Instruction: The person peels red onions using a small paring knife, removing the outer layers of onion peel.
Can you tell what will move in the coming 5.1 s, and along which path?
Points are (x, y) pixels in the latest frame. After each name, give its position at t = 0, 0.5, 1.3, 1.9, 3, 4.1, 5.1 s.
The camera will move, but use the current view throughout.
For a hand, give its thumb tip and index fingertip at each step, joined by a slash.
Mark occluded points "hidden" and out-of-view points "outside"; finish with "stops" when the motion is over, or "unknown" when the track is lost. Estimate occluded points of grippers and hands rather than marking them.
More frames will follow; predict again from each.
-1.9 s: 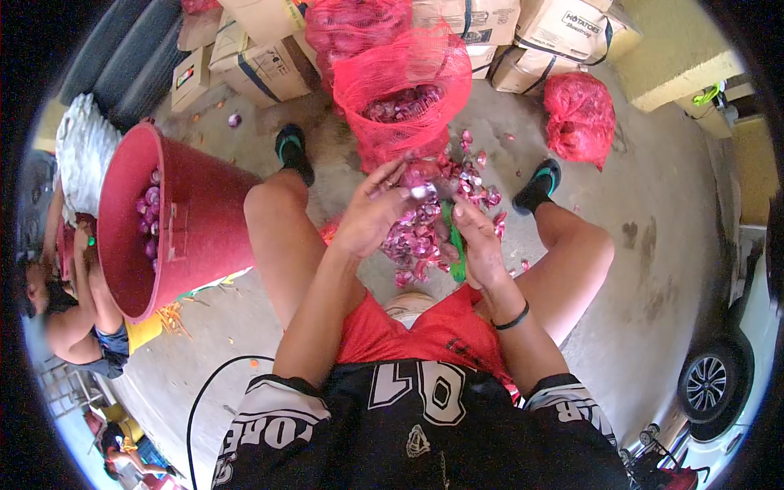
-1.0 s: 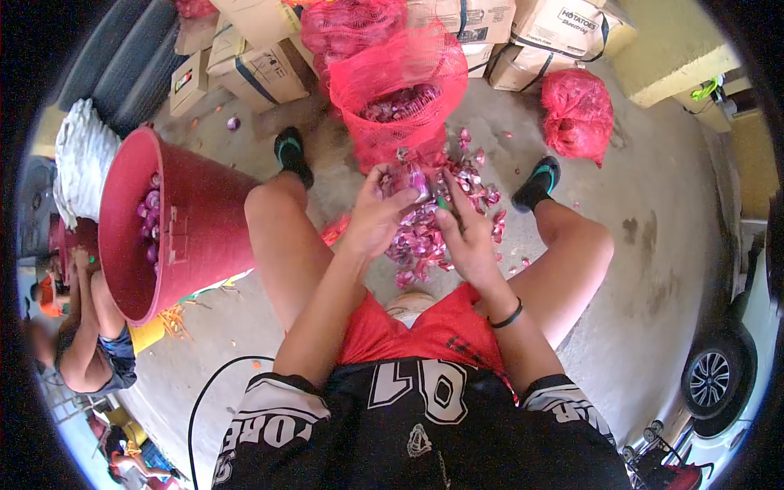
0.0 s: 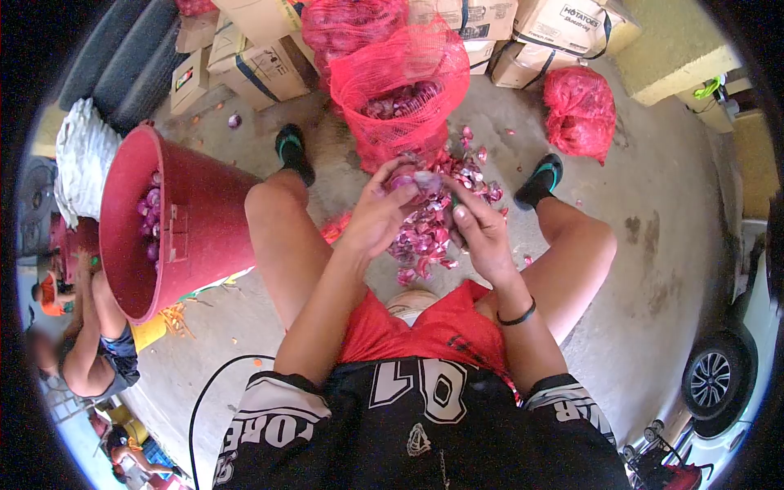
green-handled paring knife: (451, 206) (493, 198) (474, 197) (451, 207) (502, 206) (443, 202) (474, 221)
left hand: (411, 188)/(409, 161) (410, 191)/(406, 165) (423, 198)/(414, 172) (418, 200)/(412, 172) (400, 199)/(415, 168) (423, 205)/(410, 168) (416, 189)/(409, 158)
right hand: (457, 208)/(446, 181) (492, 191)/(496, 167) (465, 208)/(475, 173) (453, 215)/(449, 188) (516, 182)/(499, 171) (442, 214)/(448, 178) (474, 202)/(457, 180)

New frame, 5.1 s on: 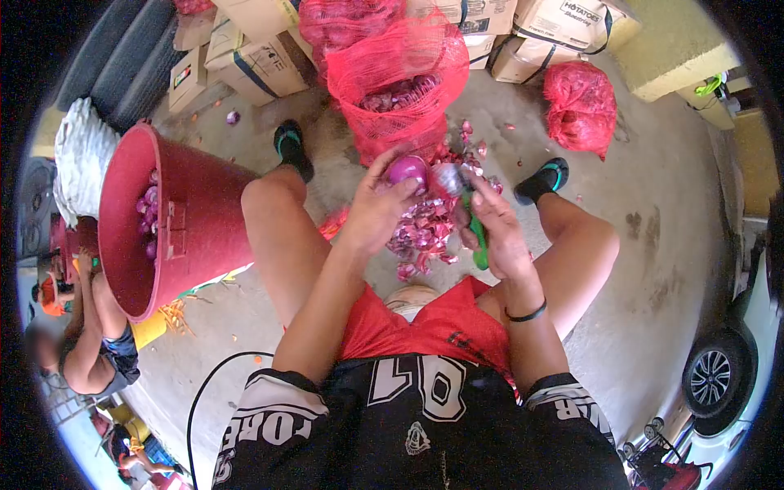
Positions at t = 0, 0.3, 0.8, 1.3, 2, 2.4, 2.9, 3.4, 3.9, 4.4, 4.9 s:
green-handled paring knife: (473, 214) (504, 202) (466, 198) (443, 204) (447, 210) (437, 217) (459, 193) (443, 208) (461, 194) (469, 208) (459, 204)
red onion: (407, 174) (416, 185) (251, 121) hidden hidden hidden hidden hidden hidden hidden hidden
red onion: hidden hidden hidden hidden hidden hidden (396, 147) (404, 176) (410, 194) (406, 205) (400, 185)
open red mesh onion sack: (398, 91) (398, 91) (398, 91) (408, 89) (390, 107) (390, 109) (389, 91) stops
left hand: (414, 183)/(407, 151) (407, 189)/(415, 161) (227, 132)/(237, 113) (412, 82)/(411, 75) (358, 118)/(352, 111) (371, 120)/(366, 115) (378, 143)/(381, 119) (408, 194)/(396, 155) (399, 210)/(401, 167) (391, 191)/(401, 163) (408, 198)/(397, 163)
right hand: (473, 196)/(456, 173) (514, 182)/(497, 156) (468, 209)/(463, 183) (450, 218)/(442, 195) (452, 218)/(446, 200) (438, 226)/(434, 207) (455, 207)/(453, 173) (439, 219)/(442, 176) (458, 201)/(451, 175) (471, 198)/(457, 171) (451, 214)/(463, 169)

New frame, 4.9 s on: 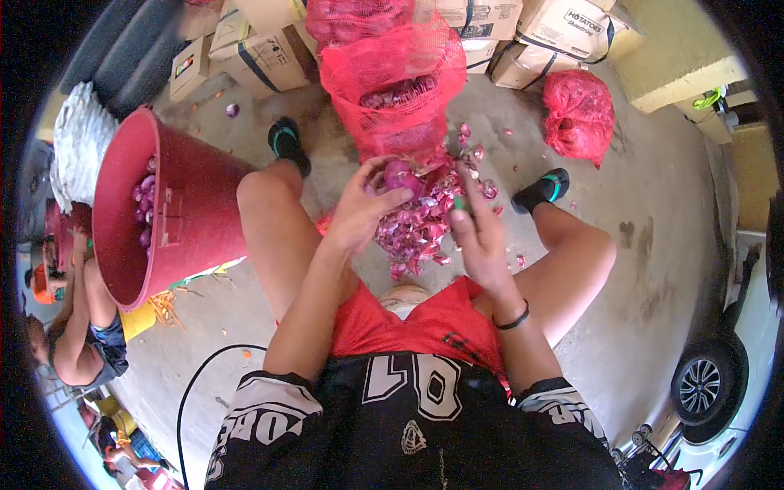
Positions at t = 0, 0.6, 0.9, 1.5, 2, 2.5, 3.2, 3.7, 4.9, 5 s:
green-handled paring knife: (458, 202) (437, 208) (442, 204) (456, 217) (458, 193) (438, 197) (444, 222) (491, 200) (449, 204) (446, 206)
red onion: (401, 181) (408, 193) (414, 193) (416, 192) (408, 183) (408, 176) (407, 170) (402, 190) (409, 190) (410, 190)
left hand: (408, 194)/(399, 160) (405, 197)/(405, 173) (414, 203)/(412, 176) (415, 201)/(417, 173) (397, 195)/(397, 158) (413, 187)/(396, 166) (394, 177)/(397, 150) (388, 186)/(404, 158) (397, 188)/(405, 165) (397, 185)/(408, 166)
right hand: (451, 211)/(464, 168) (429, 219)/(431, 179) (436, 208)/(436, 180) (461, 199)/(443, 186) (446, 195)/(459, 169) (430, 205)/(438, 165) (445, 202)/(426, 184) (499, 181)/(483, 157) (447, 214)/(450, 174) (444, 219)/(448, 176)

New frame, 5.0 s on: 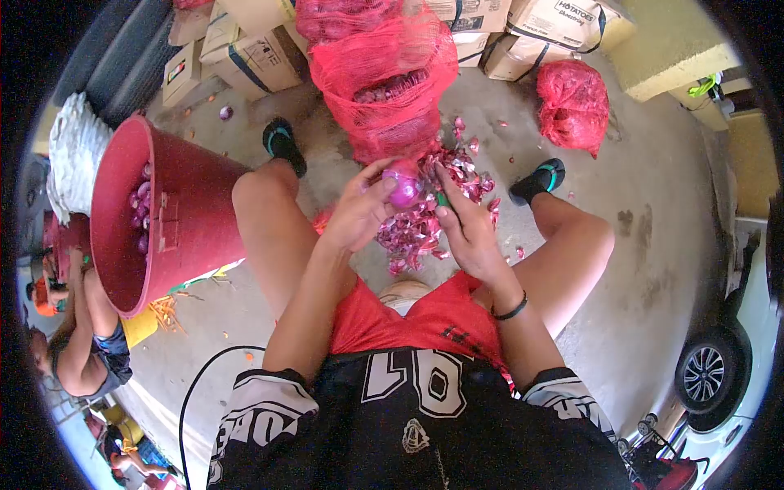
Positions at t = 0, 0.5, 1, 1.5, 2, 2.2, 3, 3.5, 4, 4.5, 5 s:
green-handled paring knife: (441, 198) (433, 208) (446, 193) (433, 208) (432, 209) (442, 204) (473, 201) (467, 190) (426, 196) (426, 191) (461, 175)
red onion: (404, 184) (402, 193) (411, 199) (405, 198) (403, 199) (409, 198) (411, 196) (390, 172) (394, 172) (397, 176) (401, 177)
left hand: (391, 179)/(401, 160) (388, 175)/(413, 173) (403, 203)/(415, 172) (410, 213)/(415, 171) (412, 216)/(407, 168) (413, 219)/(409, 168) (408, 213)/(405, 167) (370, 164)/(393, 150) (391, 173)/(389, 154) (409, 192)/(394, 159) (409, 198)/(392, 164)
right hand: (439, 211)/(442, 168) (430, 222)/(428, 175) (443, 201)/(439, 175) (436, 215)/(425, 182) (433, 221)/(422, 187) (445, 207)/(431, 185) (476, 186)/(463, 161) (461, 191)/(466, 167) (421, 205)/(429, 163) (424, 203)/(424, 164) (456, 181)/(453, 158)

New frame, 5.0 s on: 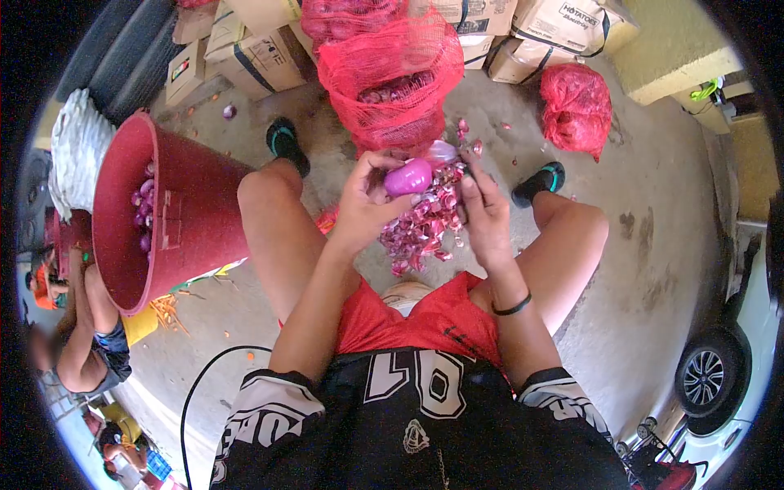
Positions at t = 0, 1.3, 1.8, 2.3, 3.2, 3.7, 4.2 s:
green-handled paring knife: (467, 176) (528, 206) (580, 189) (505, 177) (420, 197) (429, 168) (489, 204)
open red mesh onion sack: (392, 86) (394, 85) (395, 96) (408, 103) (396, 109) stops
left hand: (415, 199)/(399, 165) (419, 92)/(423, 82) (420, 97)/(429, 86) (396, 104)/(397, 83) (400, 121)/(385, 92) (395, 121)/(387, 96) (394, 125)/(379, 111)
right hand: (461, 183)/(458, 160) (545, 176)/(512, 150) (610, 245)/(569, 232) (607, 297)/(554, 287) (555, 351)/(461, 317) (533, 302)/(427, 246) (497, 173)/(481, 171)

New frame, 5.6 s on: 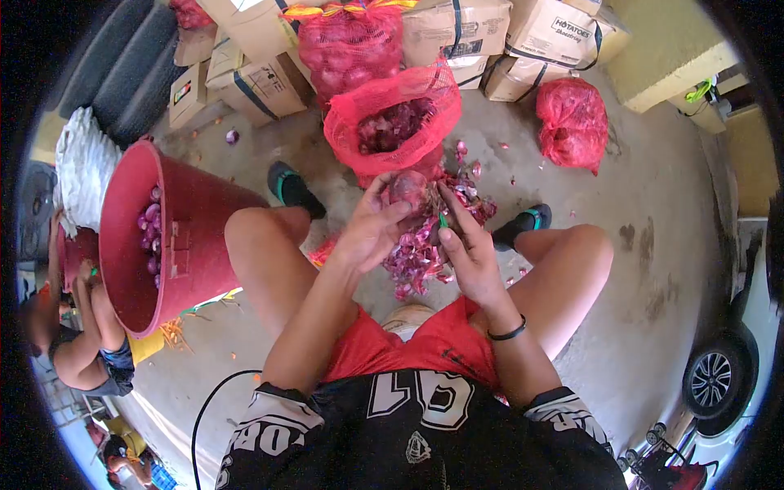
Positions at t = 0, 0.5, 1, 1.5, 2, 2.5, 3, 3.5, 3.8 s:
green-handled paring knife: (443, 220) (443, 219) (443, 223) (455, 238) (475, 228) (435, 219) (435, 218) (469, 223) (481, 220)
red onion: (407, 192) (411, 198) (413, 211) (416, 203) (414, 204) (407, 194) (407, 192) (419, 203) (413, 204)
left hand: (406, 204)/(403, 173) (419, 214)/(405, 178) (403, 203)/(410, 192) (407, 204)/(414, 181) (405, 214)/(405, 180) (413, 209)/(396, 184) (416, 205)/(398, 182) (413, 219)/(416, 174) (415, 214)/(412, 175)
right hand: (441, 232)/(445, 193) (437, 228)/(444, 191) (438, 233)/(439, 198) (460, 223)/(442, 204) (473, 205)/(469, 191) (433, 229)/(438, 192) (433, 229)/(436, 192) (472, 213)/(459, 186) (487, 207)/(474, 183)

